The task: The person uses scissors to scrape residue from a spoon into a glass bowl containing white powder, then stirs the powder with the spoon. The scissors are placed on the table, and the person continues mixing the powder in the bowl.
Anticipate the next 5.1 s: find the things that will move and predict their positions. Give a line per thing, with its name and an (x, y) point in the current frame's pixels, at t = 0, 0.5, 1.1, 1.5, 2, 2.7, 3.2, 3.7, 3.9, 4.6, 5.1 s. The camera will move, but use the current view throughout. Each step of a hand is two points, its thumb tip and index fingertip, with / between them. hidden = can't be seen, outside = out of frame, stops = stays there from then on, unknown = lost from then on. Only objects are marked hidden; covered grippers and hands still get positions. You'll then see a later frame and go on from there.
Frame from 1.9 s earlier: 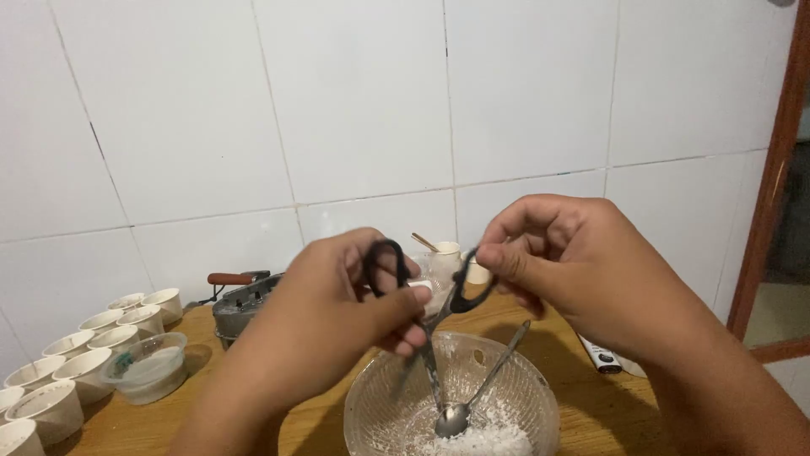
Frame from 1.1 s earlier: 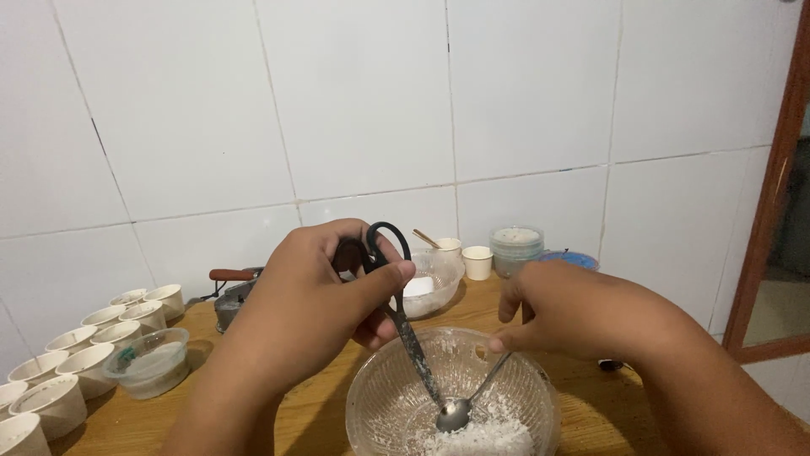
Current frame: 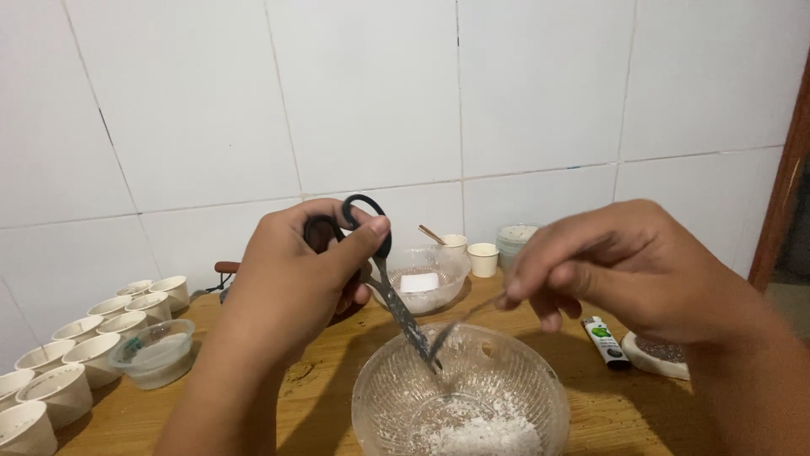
black-handled scissors: (380, 280) (372, 273) (374, 273) (377, 271) (376, 275) (375, 274) (395, 266) (380, 267) (370, 264) (394, 294) (395, 281)
metal spoon: (476, 309) (494, 297) (497, 298) (490, 306) (492, 293) (489, 316) (469, 288) (469, 282) (489, 308) (470, 303) (483, 313)
left hand: (383, 217)/(380, 241) (367, 208)/(354, 231) (369, 209)/(359, 230) (371, 207)/(361, 227) (370, 214)/(360, 229) (370, 210)/(362, 228) (381, 243)/(388, 211) (348, 247)/(372, 205) (333, 241)/(360, 200) (376, 270)/(403, 231) (374, 253)/(400, 216)
right hand: (545, 279)/(515, 293) (555, 255)/(533, 279) (540, 266)/(514, 280) (529, 280)/(505, 296) (547, 263)/(516, 278) (527, 289)/(504, 304) (528, 261)/(494, 269) (520, 262)/(492, 267) (523, 284)/(504, 299) (514, 282)/(488, 294) (499, 291)/(484, 306)

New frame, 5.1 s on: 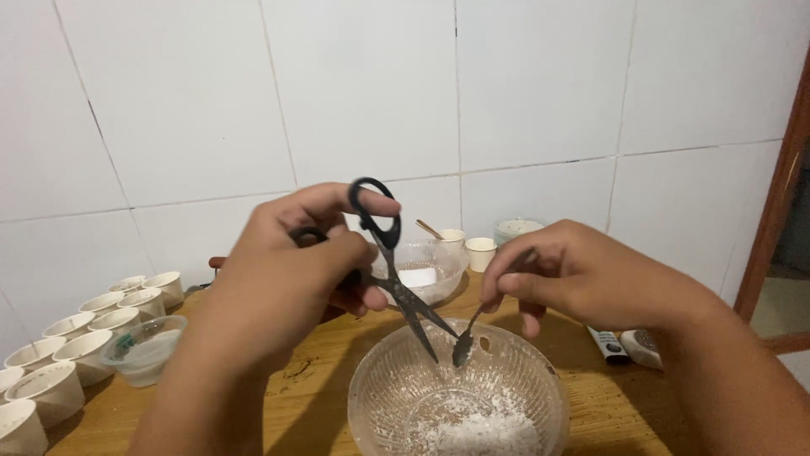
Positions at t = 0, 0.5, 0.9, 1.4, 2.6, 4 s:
black-handled scissors: (391, 277) (394, 299) (398, 293) (398, 293) (390, 278) (396, 285)
metal spoon: (481, 309) (485, 253) (484, 286) (503, 288) (496, 283) (494, 276)
left hand: (370, 248)/(396, 210) (379, 269)/(408, 250) (392, 259)/(412, 238) (392, 264)/(413, 248) (382, 244)/(398, 226) (390, 247)/(405, 232)
right hand: (498, 287)/(483, 302) (532, 213)/(513, 229) (482, 243)/(479, 265) (522, 237)/(484, 235) (514, 237)/(497, 243) (503, 223)/(507, 243)

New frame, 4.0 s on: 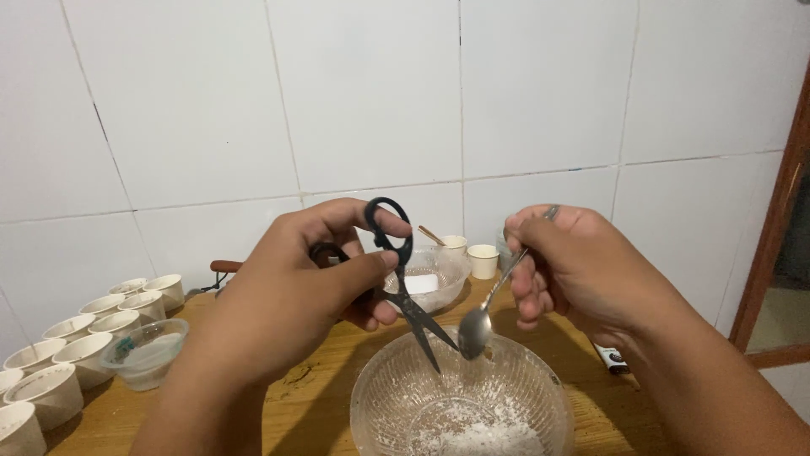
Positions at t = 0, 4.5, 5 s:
black-handled scissors: (400, 290) (205, 394) (191, 404)
metal spoon: (499, 282) (470, 350) (470, 350)
left hand: (394, 252)/(409, 237) (185, 445)/(203, 407) (205, 415)/(201, 413)

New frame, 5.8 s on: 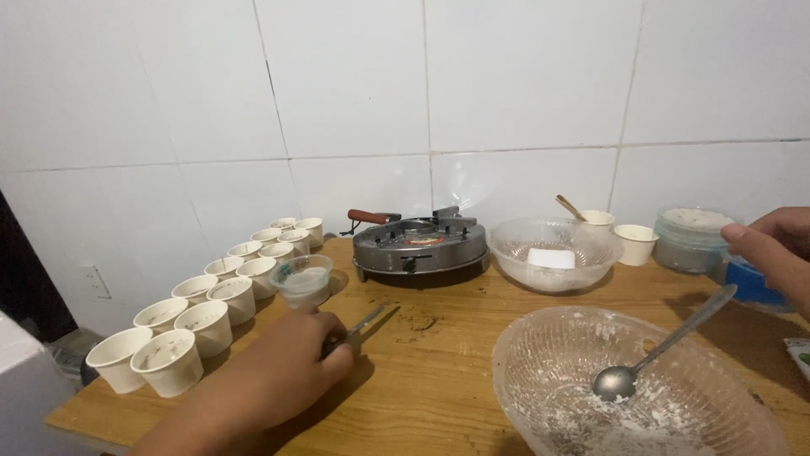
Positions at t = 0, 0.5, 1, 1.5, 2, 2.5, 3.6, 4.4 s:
black-handled scissors: (351, 333) (471, 254) (556, 293) (589, 314) (581, 314) (577, 313) (459, 287) (458, 339)
metal spoon: (663, 345) (663, 345) (661, 344) (699, 314) (670, 297) (669, 291) (665, 345) (631, 344)
left hand: (350, 344)/(337, 367) (474, 289)/(445, 291) (591, 375)/(543, 300) (637, 422)/(559, 322) (611, 431)/(560, 307) (597, 427)/(539, 319) (450, 320)/(429, 308) (456, 356)/(447, 335)
right hand: (725, 228)/(740, 262) (760, 200)/(713, 272) (682, 309)/(672, 308) (750, 252)/(712, 281) (741, 221)/(701, 251) (721, 208)/(691, 243) (686, 252)/(699, 287) (637, 289)/(650, 332)

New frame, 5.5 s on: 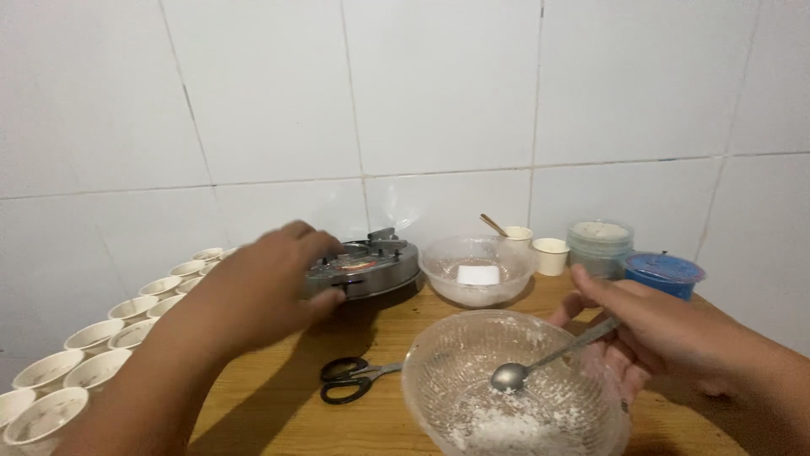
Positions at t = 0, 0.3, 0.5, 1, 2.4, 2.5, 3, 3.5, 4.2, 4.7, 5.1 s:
metal spoon: (554, 355) (554, 355) (554, 355) (554, 355) (554, 355) (554, 355) (554, 355) (554, 355) (553, 350) (532, 325) (525, 356)
clear ribbed bowl of white powder: (515, 386) (514, 385) (517, 385) (517, 388) (515, 386) (517, 386) (514, 381) (514, 381) (513, 379) (523, 359) (523, 359)
round metal stove with wooden handle: (361, 269) (361, 269) (361, 269) (358, 271) (364, 284) (363, 286) (367, 283) (359, 284) stops
left hand: (342, 297)/(338, 253) (336, 288)/(326, 249) (348, 289)/(329, 243) (364, 294)/(338, 261) (370, 320)/(338, 287) (368, 323)/(337, 291) (387, 289)/(347, 263) (507, 270)/(496, 253) (429, 345)/(429, 335) (436, 311)/(461, 281) (440, 308)/(463, 280)
right hand: (571, 267)/(552, 331) (588, 252)/(558, 337) (595, 247)/(556, 327) (596, 244)/(553, 325) (607, 238)/(564, 323) (607, 240)/(562, 327) (641, 190)/(601, 287) (634, 254)/(657, 308) (571, 329)/(610, 334) (549, 336)/(539, 329) (528, 377)/(505, 365)

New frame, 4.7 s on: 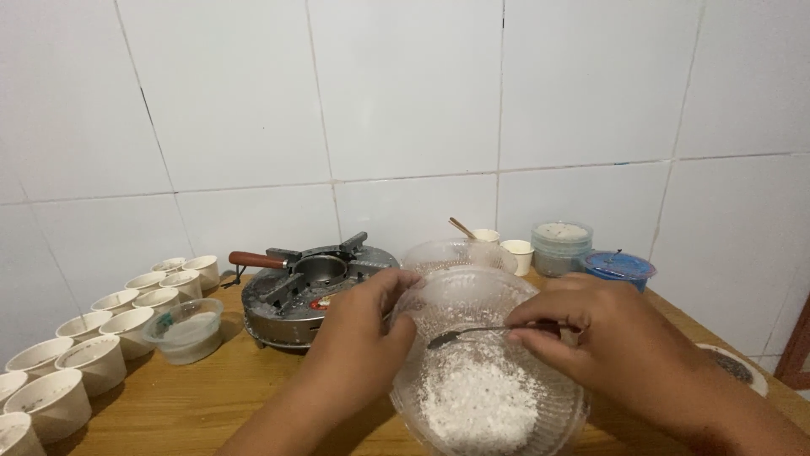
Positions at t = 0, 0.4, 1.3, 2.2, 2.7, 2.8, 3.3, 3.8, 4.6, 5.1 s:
metal spoon: (496, 329) (488, 361) (507, 345) (461, 379) (449, 374) (453, 378) (443, 369) (458, 370) (463, 380) (457, 346)
clear ribbed bowl of white powder: (487, 364) (487, 364) (484, 367) (481, 375) (479, 376) (477, 376) (479, 375) (477, 373) (471, 373) (476, 379)
right hand: (513, 339)/(504, 332) (492, 381)/(470, 370) (521, 346)/(508, 345) (483, 397)/(461, 396) (488, 388)/(456, 383) (478, 387)/(457, 395) (488, 382)/(450, 382) (493, 379)/(468, 389) (485, 393)/(460, 393) (490, 363)/(457, 363)

